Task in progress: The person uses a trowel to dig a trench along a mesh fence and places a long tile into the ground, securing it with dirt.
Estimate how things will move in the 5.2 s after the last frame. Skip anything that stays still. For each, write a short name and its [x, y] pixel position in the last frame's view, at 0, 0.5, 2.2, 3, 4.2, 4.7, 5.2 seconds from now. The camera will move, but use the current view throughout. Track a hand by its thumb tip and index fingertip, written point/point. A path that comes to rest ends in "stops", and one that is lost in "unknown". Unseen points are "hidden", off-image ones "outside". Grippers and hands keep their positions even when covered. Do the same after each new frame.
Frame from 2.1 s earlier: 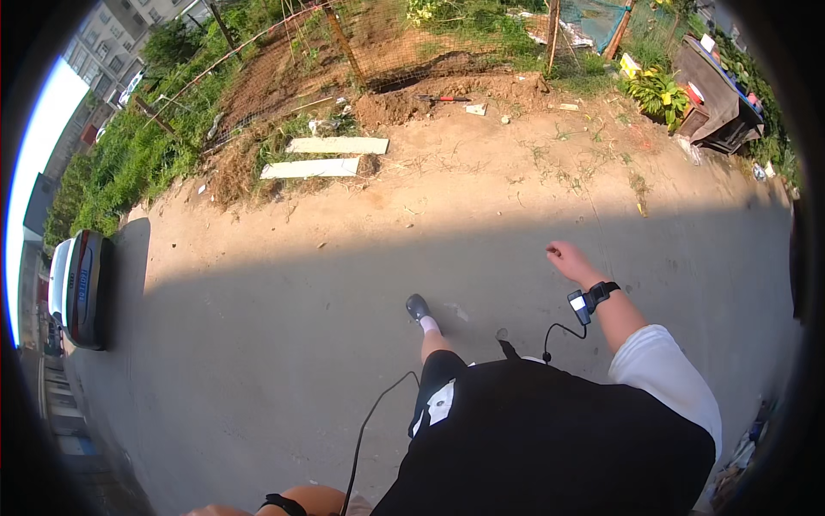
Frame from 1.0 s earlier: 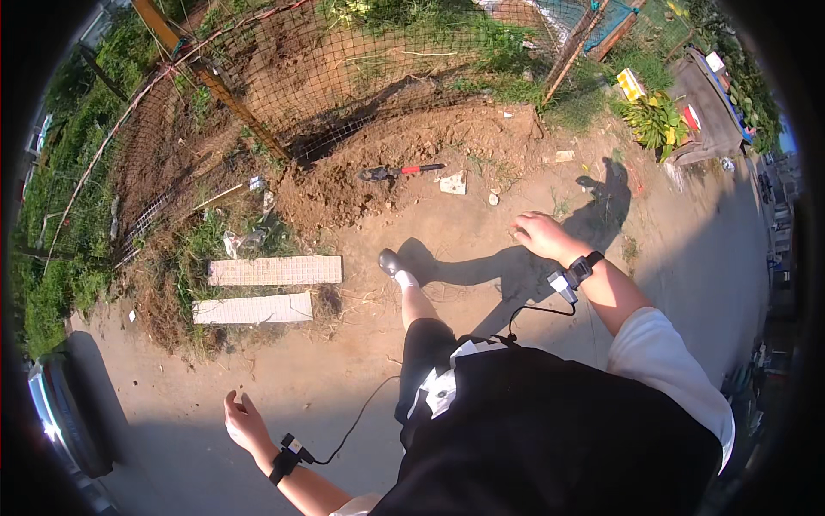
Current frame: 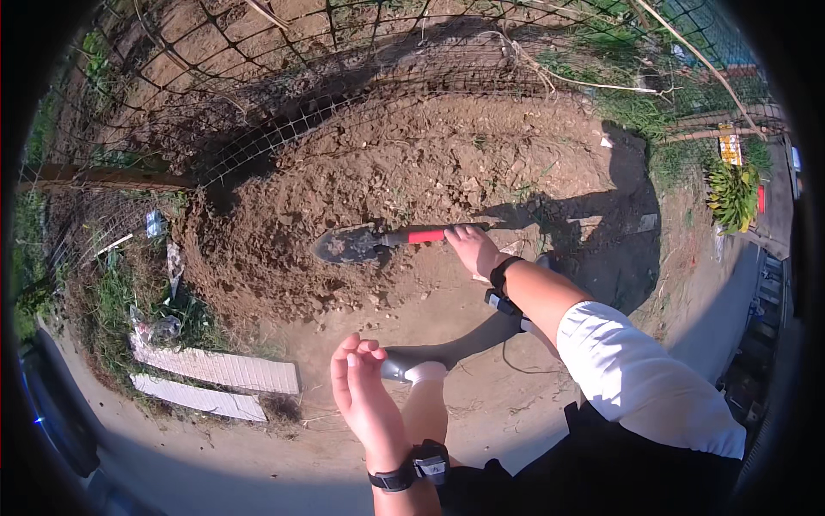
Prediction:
red-handled trowel: [405, 237] [455, 170] [588, 123] [588, 125] [542, 115] [577, 116] [594, 120]
left hand: [352, 356]/[357, 335] [370, 322]/[363, 306] [398, 273]/[392, 255] [501, 124]/[510, 128] [478, 170]/[488, 161] [473, 166]/[480, 157] [462, 171]/[473, 157]
right hand: [458, 247]/[446, 225] [522, 169]/[513, 153] [617, 123]/[616, 118] [613, 135]/[617, 134] [587, 120]/[591, 121] [610, 116]/[608, 112] [621, 120]/[622, 117]

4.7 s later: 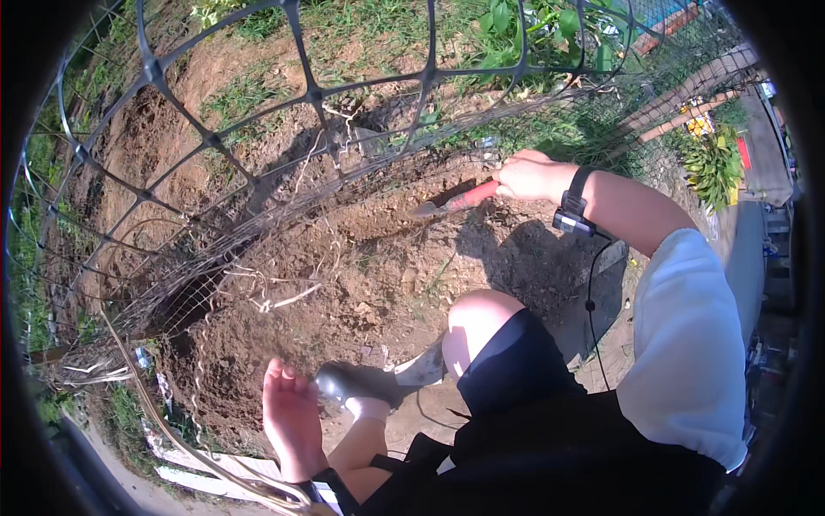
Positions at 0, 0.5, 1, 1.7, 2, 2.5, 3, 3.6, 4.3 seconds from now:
red-handled trowel: [454, 203] [484, 194] [392, 222] [398, 219] [390, 223] [492, 190] [534, 175] [531, 174] [523, 175]
left hand: [267, 373]/[275, 360] [263, 376]/[272, 359] [268, 368]/[279, 353] [265, 373]/[273, 360] [245, 371]/[252, 355] [276, 346]/[282, 336] [308, 420]/[318, 409] [337, 295]/[351, 292] [313, 309]/[330, 300]
right hand: [497, 185]/[497, 179] [520, 178]/[524, 172] [427, 200]/[437, 194] [434, 198]/[442, 192] [428, 208]/[434, 195] [517, 182]/[526, 171] [554, 166]/[553, 161] [560, 166]/[564, 162] [560, 158]/[563, 157]

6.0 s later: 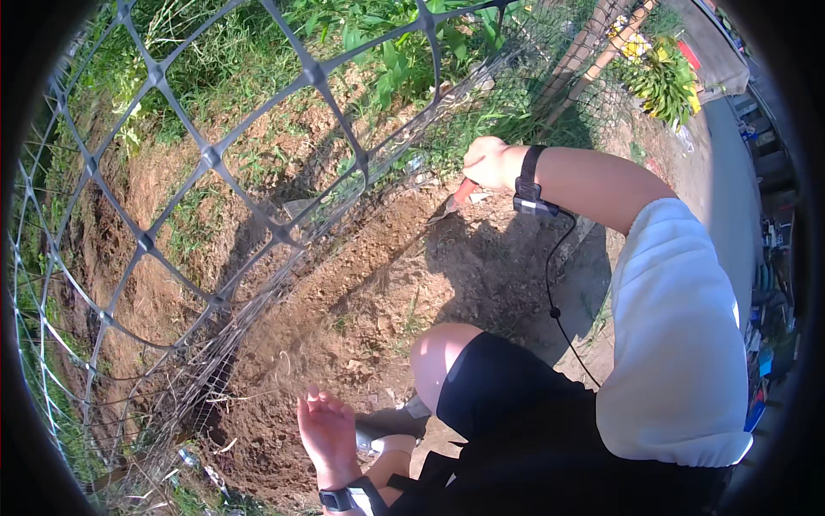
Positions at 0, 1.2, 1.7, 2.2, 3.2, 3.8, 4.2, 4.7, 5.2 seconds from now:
red-handled trowel: [458, 196] [466, 199] [451, 214] [428, 217] hidden hidden hidden hidden hidden
left hand: [298, 397]/[310, 390] [294, 396]/[307, 388] [290, 390]/[304, 398] [271, 392]/[285, 392] [274, 403]/[288, 395] [274, 408]/[285, 408] [273, 412]/[281, 411] stops
right hand: [475, 172]/[479, 175] [499, 189]/[501, 189] [453, 194]/[452, 188] [439, 204]/[440, 201] [443, 186]/[448, 183] [462, 200]/[458, 188] [467, 203]/[463, 191] [466, 205]/[464, 193] [457, 207]/[456, 194]

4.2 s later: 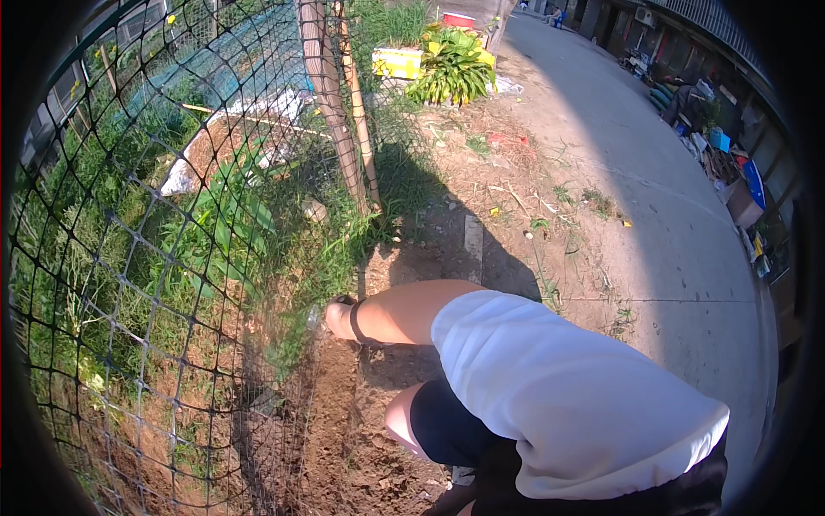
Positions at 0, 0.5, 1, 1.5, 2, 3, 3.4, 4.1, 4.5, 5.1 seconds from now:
right hand: [357, 323]/[351, 316] [354, 329]/[348, 320] [352, 333]/[346, 323] [351, 331]/[344, 323] [352, 332]/[345, 324] [354, 333]/[349, 324] [352, 335]/[348, 326] [378, 304]/[375, 301] [396, 295]/[396, 290] [366, 299]/[363, 297]

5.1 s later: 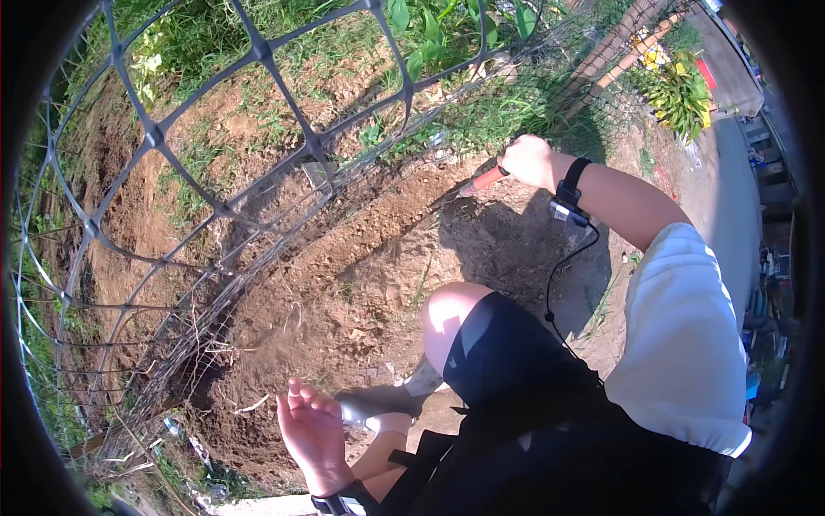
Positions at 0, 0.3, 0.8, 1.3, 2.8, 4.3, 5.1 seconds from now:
red-handled trowel: [476, 184] [486, 190] [459, 192] [430, 202] [376, 248] [375, 228] [359, 252]
left hand: [280, 392]/[292, 381] [281, 393]/[294, 381] [278, 397]/[290, 385] [275, 400]/[289, 388] [263, 407]/[274, 393] [265, 406]/[274, 391] [256, 419]/[262, 403]
right hand: [521, 168]/[517, 163] [525, 177]/[522, 169] [490, 169]/[496, 166] [471, 175]/[475, 170] [410, 223]/[425, 210] [420, 212]/[424, 193] [375, 242]/[377, 227]

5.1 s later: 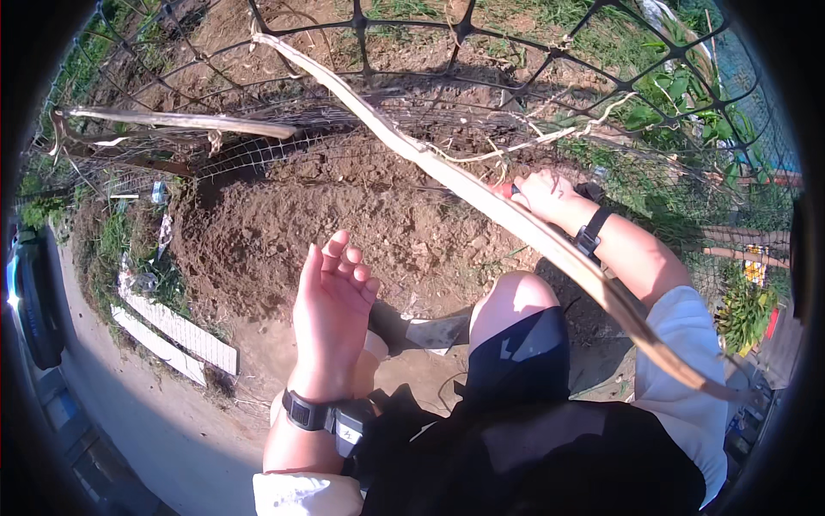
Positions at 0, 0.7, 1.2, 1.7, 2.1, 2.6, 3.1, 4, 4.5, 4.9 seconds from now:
red-handled trowel: [498, 190] [476, 189] [464, 177] [431, 183] [448, 189] [408, 178] [442, 175] [422, 187] [414, 182] [402, 183]
left hand: [316, 245]/[344, 234] [292, 254]/[321, 238] [286, 257]/[313, 235] [299, 268]/[327, 252] [290, 270]/[316, 253] [286, 267]/[312, 249] [282, 263]/[307, 247] [254, 277]/[275, 257] [384, 206]/[403, 213] [428, 167]/[446, 163]
right hand: [519, 196]/[528, 187] [517, 186]/[526, 175] [502, 187]/[514, 181] [470, 181]/[480, 169] [491, 194]/[501, 186] [452, 174]/[460, 172] [471, 173]/[477, 169] [454, 184]/[467, 172] [457, 186]/[467, 174] [426, 188]/[432, 169]

